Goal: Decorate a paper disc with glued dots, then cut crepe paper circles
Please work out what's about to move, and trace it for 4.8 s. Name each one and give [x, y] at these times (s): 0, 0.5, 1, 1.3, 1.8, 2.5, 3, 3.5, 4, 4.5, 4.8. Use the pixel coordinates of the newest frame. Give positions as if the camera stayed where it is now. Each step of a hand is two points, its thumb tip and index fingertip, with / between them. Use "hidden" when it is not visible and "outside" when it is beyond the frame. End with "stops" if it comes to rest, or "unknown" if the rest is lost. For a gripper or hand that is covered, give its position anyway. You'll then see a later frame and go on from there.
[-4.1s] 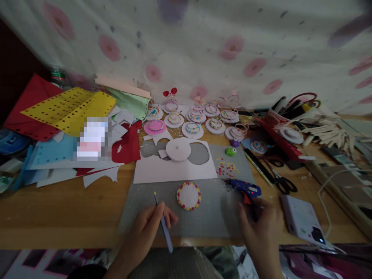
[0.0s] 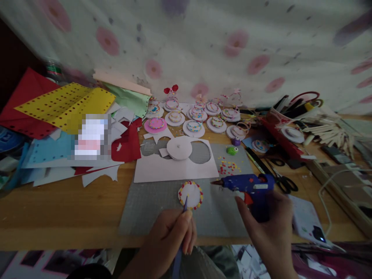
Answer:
blue tweezers: [181, 235] [182, 233] [206, 236] [212, 232] [209, 197] [206, 196] [207, 196] [206, 196] [207, 196] [211, 197] [206, 195]
blue hot glue gun: [254, 188] [250, 195] stops
small yellow dot: [187, 195] [189, 199] [192, 204] [199, 208] [192, 184] stops
left hand: [193, 209]/[186, 249] [190, 205]/[190, 245] [204, 215]/[224, 261] [209, 219]/[235, 239] [175, 190]/[175, 193] [185, 187]/[186, 189] stops
right hand: [239, 198]/[261, 193] [248, 200]/[261, 200] unknown

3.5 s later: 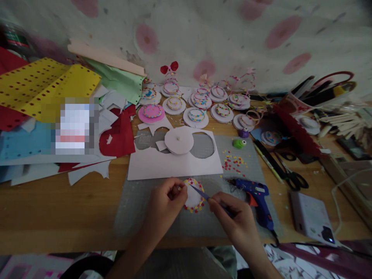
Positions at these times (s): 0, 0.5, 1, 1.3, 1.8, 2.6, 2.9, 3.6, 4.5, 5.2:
blue tweezers: [209, 199] [210, 199] [215, 201] [209, 198] [272, 186] [249, 164] [246, 163] [250, 161] [251, 184] [216, 220]
small red dot: hidden hidden hidden hidden hidden hidden hidden hidden [217, 170] [172, 206]
left hand: [186, 188]/[186, 190] [186, 188]/[187, 190] [186, 186]/[187, 189] [187, 187]/[188, 190] [169, 186]/[171, 191] [142, 197]/[140, 200] [143, 196]/[141, 199] [140, 198]/[140, 202] [148, 195]/[150, 194] [170, 218]/[178, 212]
right hand: [209, 198]/[215, 216] [210, 199]/[216, 217] [214, 201]/[220, 218] [209, 198]/[212, 214] [265, 194]/[260, 197] [248, 164]/[246, 168] [246, 164]/[243, 168] [249, 163]/[248, 168] [250, 188]/[240, 191] [210, 232]/[210, 228]

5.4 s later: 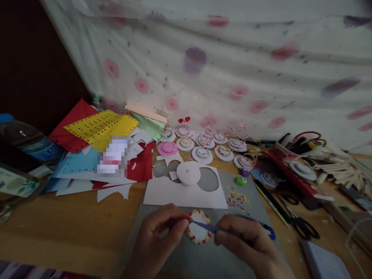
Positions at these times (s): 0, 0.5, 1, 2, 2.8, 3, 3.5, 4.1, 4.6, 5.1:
blue tweezers: [215, 229] [238, 195] [240, 182] [273, 184] [206, 247] [204, 248] [213, 257] [213, 256] [195, 249] [192, 247]
small red dot: [188, 219] [200, 207] [229, 188] hidden [185, 245] [182, 249] [186, 244] [189, 238] [184, 224] [180, 221]
left hand: [186, 218]/[189, 226] [200, 203]/[199, 210] [232, 190]/[229, 194] [244, 179]/[239, 182] [180, 248]/[182, 251] [176, 247]/[178, 257] [180, 242]/[180, 253] [187, 238]/[189, 253] [195, 228]/[197, 250] [192, 225]/[199, 238]
right hand: [214, 230]/[216, 245] [233, 199]/[233, 211] [232, 186]/[231, 190] [257, 184]/[258, 193] [188, 246]/[192, 262] [187, 248]/[190, 261] [209, 258]/[204, 270] [210, 256]/[205, 266] [199, 253]/[194, 245] [194, 253]/[187, 238]

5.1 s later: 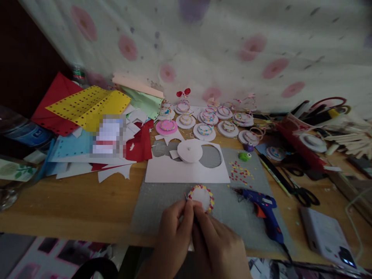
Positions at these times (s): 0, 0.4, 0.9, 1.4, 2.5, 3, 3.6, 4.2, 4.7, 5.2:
blue tweezers: [194, 220] [196, 236] [177, 231] [180, 230] [195, 235] stops
blue hot glue gun: [263, 205] [263, 205] [263, 205] [272, 204] [259, 205] stops
small red dot: [181, 197] [178, 195] [174, 191] [181, 196] [201, 202] stops
left hand: [194, 200]/[201, 211] [197, 209]/[205, 215] [181, 200]/[185, 231] [187, 205]/[182, 238] [207, 214]/[200, 251] [207, 212]/[199, 250] [208, 212]/[200, 250] [209, 212]/[199, 249] [208, 210]/[199, 248] [206, 214]/[199, 250]
right hand: [195, 225]/[189, 212] [194, 222]/[188, 238] unknown

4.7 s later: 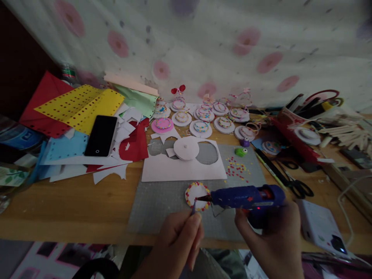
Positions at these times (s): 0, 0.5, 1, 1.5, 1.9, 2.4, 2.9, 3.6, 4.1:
blue tweezers: [189, 232] [189, 232] [183, 231] [181, 228] [204, 225] [222, 216] [212, 200] [209, 199] [208, 199]
blue hot glue gun: [255, 201] [255, 201] [254, 198] [264, 196] [267, 197] stops
small red dot: [196, 199] [195, 198] [192, 196] [182, 190] [188, 193] [200, 192] [198, 183] stops
left hand: [202, 208]/[194, 246] [200, 211]/[195, 247] [193, 208]/[183, 243] [188, 199]/[185, 231] [200, 200]/[214, 210] [213, 201]/[225, 205] [166, 193]/[173, 200] [172, 196]/[180, 201] [173, 195]/[181, 201]
right hand: [235, 206]/[257, 201] [234, 207]/[255, 202] [235, 203]/[254, 196] [263, 200]/[278, 200] unknown

